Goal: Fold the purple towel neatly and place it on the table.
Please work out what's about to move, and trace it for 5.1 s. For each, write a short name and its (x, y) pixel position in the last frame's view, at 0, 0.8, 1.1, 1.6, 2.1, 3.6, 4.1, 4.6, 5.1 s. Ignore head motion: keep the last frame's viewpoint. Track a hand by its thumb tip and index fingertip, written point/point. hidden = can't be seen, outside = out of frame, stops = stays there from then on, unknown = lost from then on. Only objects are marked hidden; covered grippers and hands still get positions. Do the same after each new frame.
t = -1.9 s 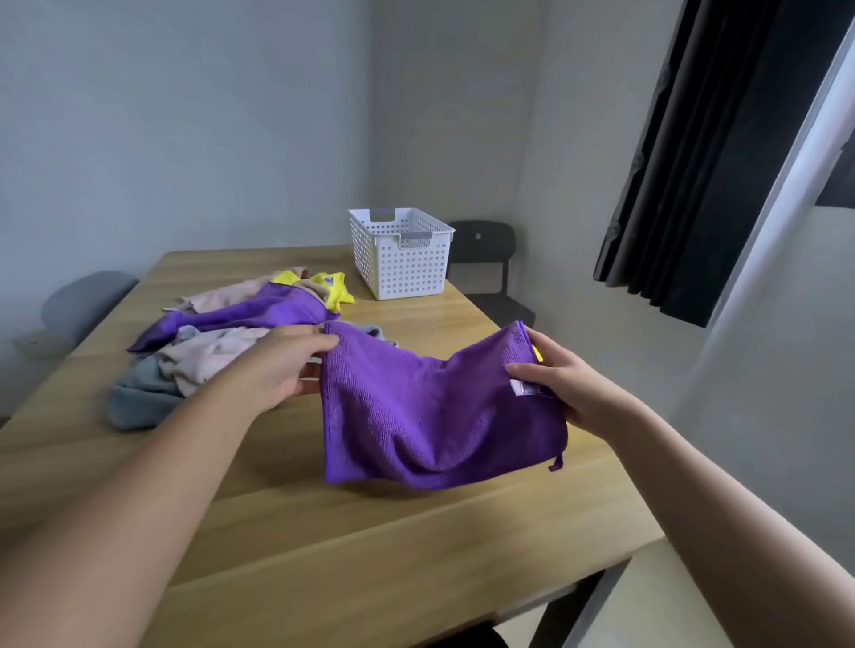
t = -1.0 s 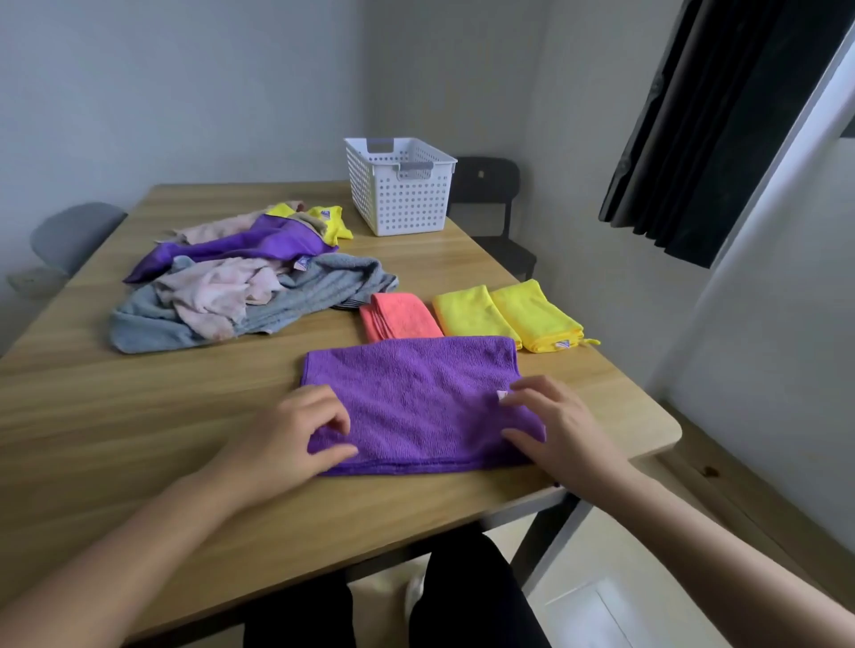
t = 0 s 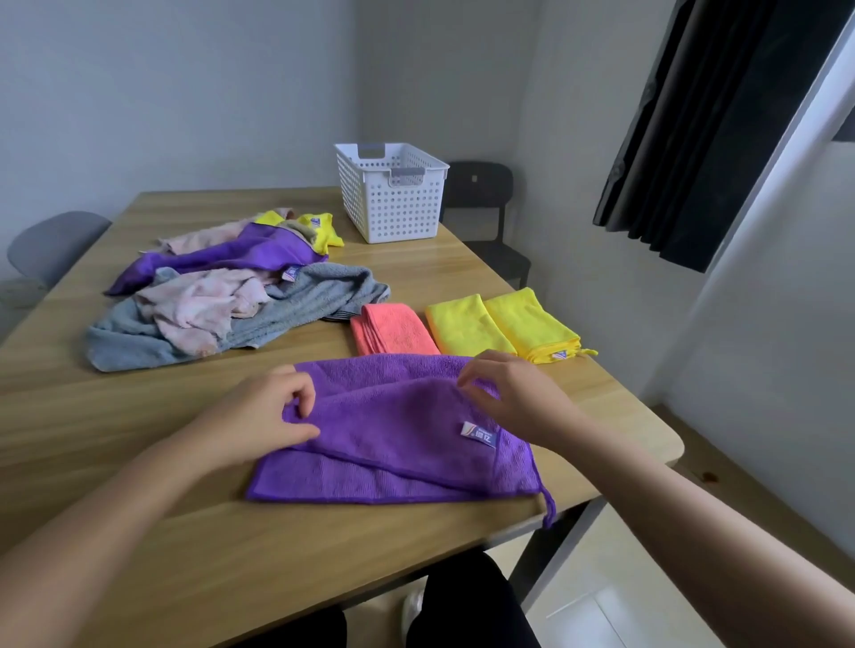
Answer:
purple towel: (398, 430) (400, 427) (400, 431) (397, 433) (397, 433) (387, 314) (375, 428) (368, 468) (370, 479)
left hand: (315, 435)/(301, 419) (289, 479)/(284, 474) (285, 499)/(263, 502) (310, 469)/(302, 455) (303, 418)/(290, 420) (312, 231)/(331, 237) (321, 333)/(327, 330) (283, 432)/(322, 396) (235, 532)/(318, 500)
right hand: (462, 386)/(457, 386) (514, 469)/(505, 474) (519, 495)/(521, 497) (454, 410)/(452, 411) (391, 399)/(383, 397) (478, 218)/(477, 216) (435, 330)/(428, 327) (448, 420)/(431, 416) (469, 507)/(435, 498)

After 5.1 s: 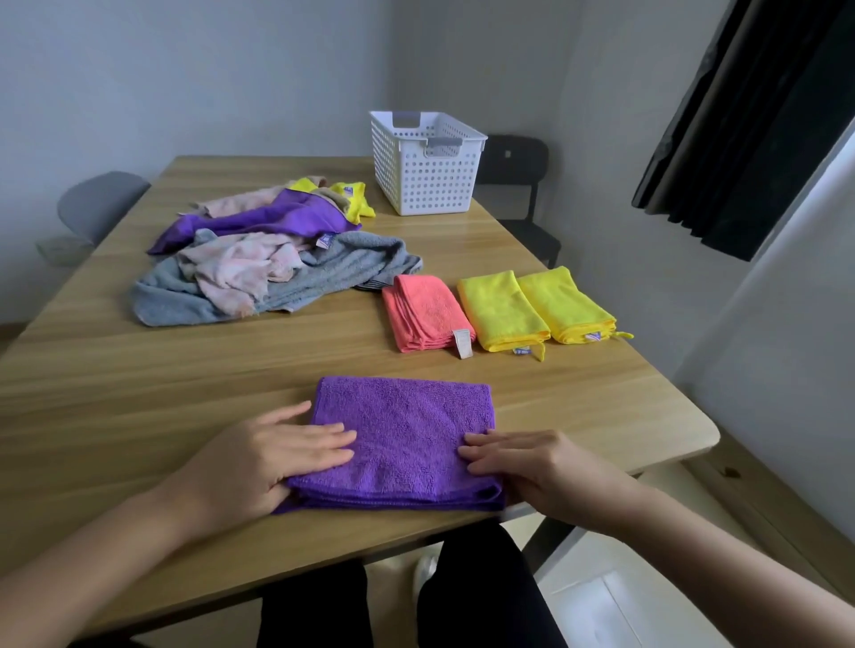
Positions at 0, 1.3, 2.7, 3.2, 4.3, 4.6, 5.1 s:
purple towel: (402, 441) (431, 456) (454, 408) (447, 416) (488, 335) (561, 293) (565, 299)
left hand: (275, 480)/(352, 457) (382, 432)/(403, 424) (409, 371)/(389, 395) (396, 376)/(385, 366) (498, 308)/(479, 304) (547, 242)/(529, 261) (554, 264)/(538, 270)
right hand: (498, 475)/(465, 464) (470, 496)/(438, 457) (493, 396)/(507, 379) (491, 399)/(517, 348) (514, 351)/(511, 339) (584, 283)/(574, 297) (572, 295)/(596, 284)

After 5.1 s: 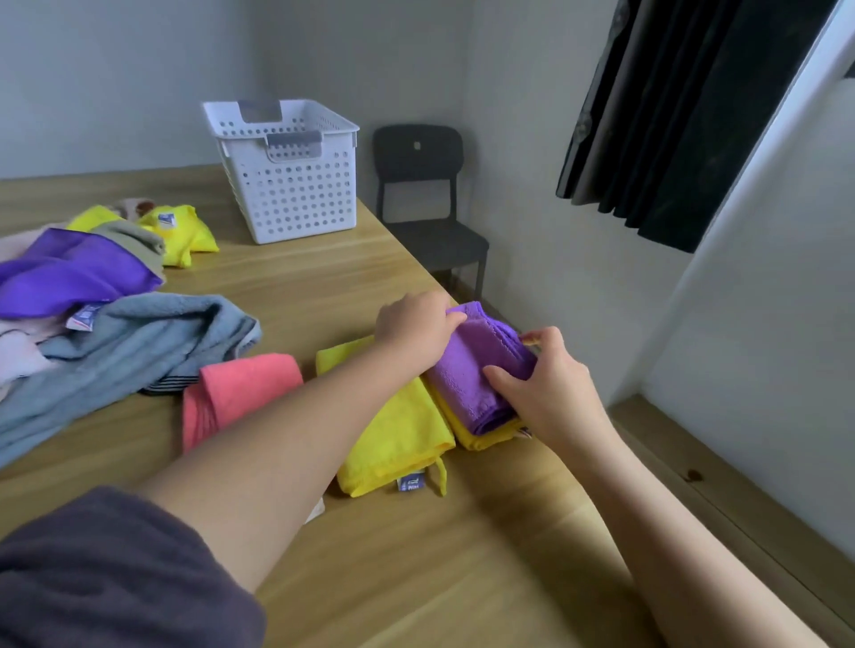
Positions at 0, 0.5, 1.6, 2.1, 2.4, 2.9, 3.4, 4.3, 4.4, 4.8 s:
purple towel: (478, 365) (471, 369) (457, 364) stops
purple towel: (64, 274) (64, 274) (64, 274) (98, 275) (96, 217) (156, 381) (215, 632) (263, 618) (243, 619) (184, 596)
left hand: (459, 307)/(439, 317) (456, 335)/(455, 309) outside (21, 282)/(35, 291) outside outside outside/(18, 604) outside outside/(13, 602) outside
right hand: (486, 363)/(520, 337) (475, 386)/(484, 339) (116, 305)/(121, 260) (108, 306)/(111, 296) (51, 228)/(60, 251) outside outside (163, 531)/(166, 521) (172, 553)/(191, 537) (278, 552)/(296, 546)

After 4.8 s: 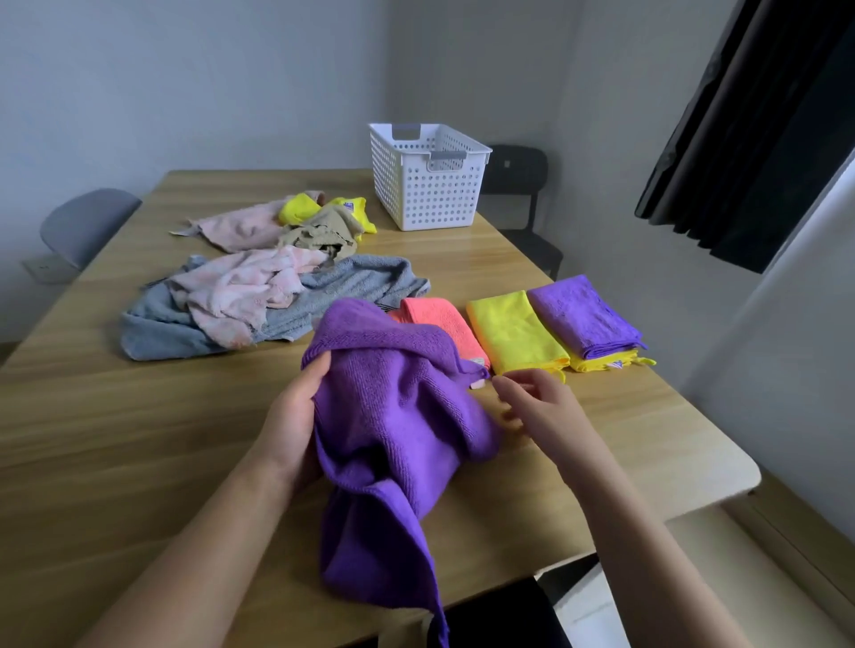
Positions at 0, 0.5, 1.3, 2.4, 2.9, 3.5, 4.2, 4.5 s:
purple towel: (393, 428) (387, 431) (463, 445) (486, 374) (501, 413) (495, 396) (473, 387) (467, 407)
left hand: (346, 351)/(385, 356) (338, 353)/(381, 349) (372, 373)/(377, 373) (310, 286)/(327, 262) (303, 272)/(315, 262) (302, 281)/(313, 293) (299, 260)/(324, 269) (306, 356)/(295, 382)
right hand: (492, 376)/(493, 382) (455, 424)/(466, 398) (595, 367)/(599, 344) (672, 321)/(674, 306) (718, 290)/(705, 301) (692, 305)/(698, 328) (642, 296)/(628, 332) (658, 412)/(630, 411)

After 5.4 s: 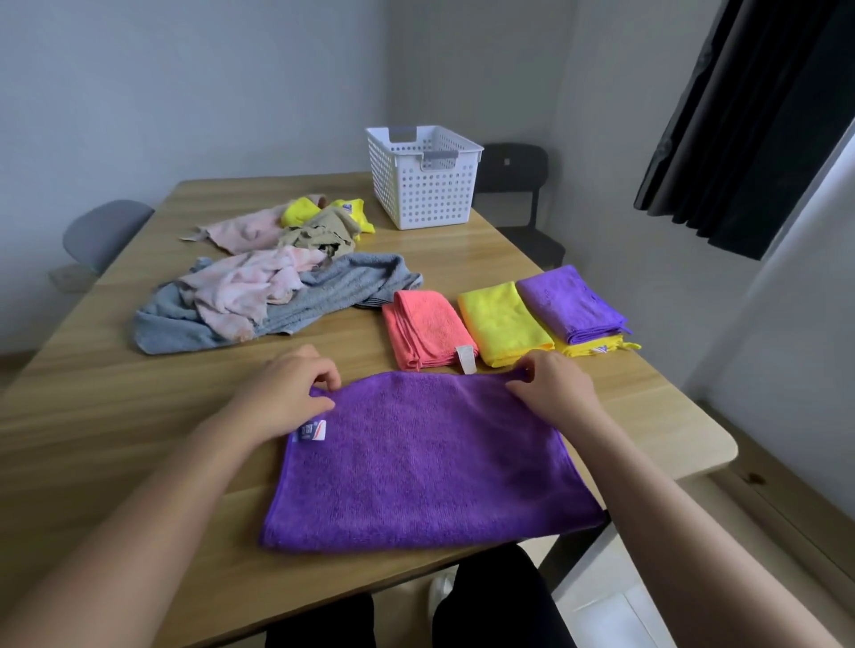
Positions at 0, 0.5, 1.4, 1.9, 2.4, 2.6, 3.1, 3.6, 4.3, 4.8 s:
purple towel: (430, 461) (428, 458) (427, 460) (431, 468) (443, 339) (451, 332) (440, 361) (429, 384) (424, 440) (418, 449)
left hand: (334, 401)/(341, 390) (332, 406)/(334, 395) (313, 388)/(314, 395) (327, 400)/(315, 392) (300, 280)/(306, 279) (304, 245)/(324, 242) (317, 269)/(322, 282) (295, 287)/(293, 313) (357, 379)/(339, 353) (335, 386)/(351, 348)
right hand: (509, 380)/(516, 369) (522, 372)/(529, 370) (530, 377)/(529, 390) (528, 400)/(530, 382) (589, 296)/(586, 299) (605, 272)/(601, 279) (569, 300)/(579, 308) (559, 296)/(558, 309) (492, 380)/(512, 336) (465, 427)/(476, 370)

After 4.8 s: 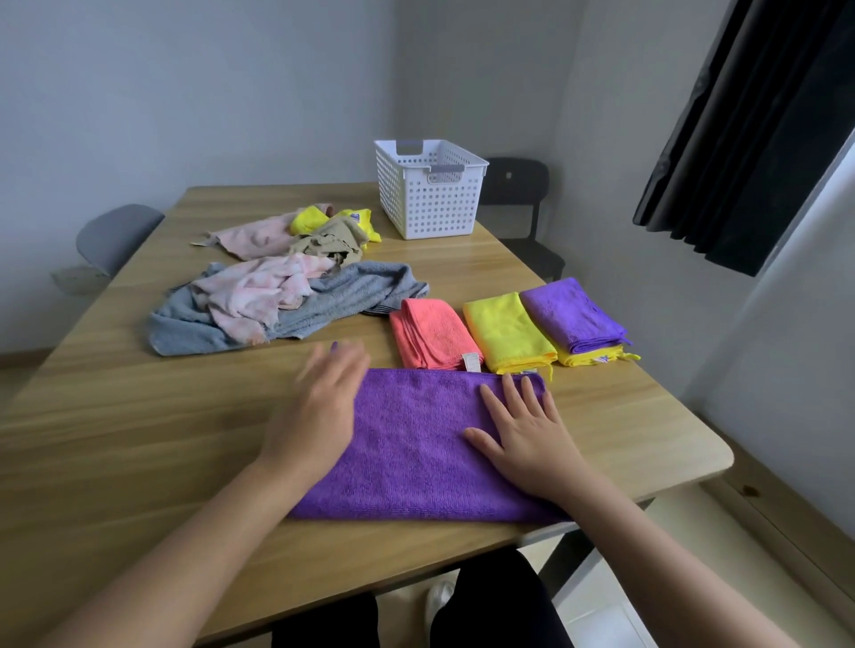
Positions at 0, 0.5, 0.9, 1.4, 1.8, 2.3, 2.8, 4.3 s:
purple towel: (425, 445) (425, 445) (435, 451) (429, 456) (425, 452) (422, 452) (483, 454) (482, 461)
left hand: (346, 389)/(362, 353) (400, 458)/(383, 389) (326, 391)/(323, 371) (324, 390)/(318, 380) (295, 402)/(314, 394) (324, 374)/(345, 364) (480, 358)/(463, 363) (482, 479)/(452, 402)
right hand: (474, 430)/(482, 377) (471, 443)/(478, 390) (372, 478)/(373, 439) (291, 531)/(293, 513) (337, 491)/(290, 492) (442, 444)/(443, 408) (551, 475)/(541, 449) (510, 463)/(481, 403)

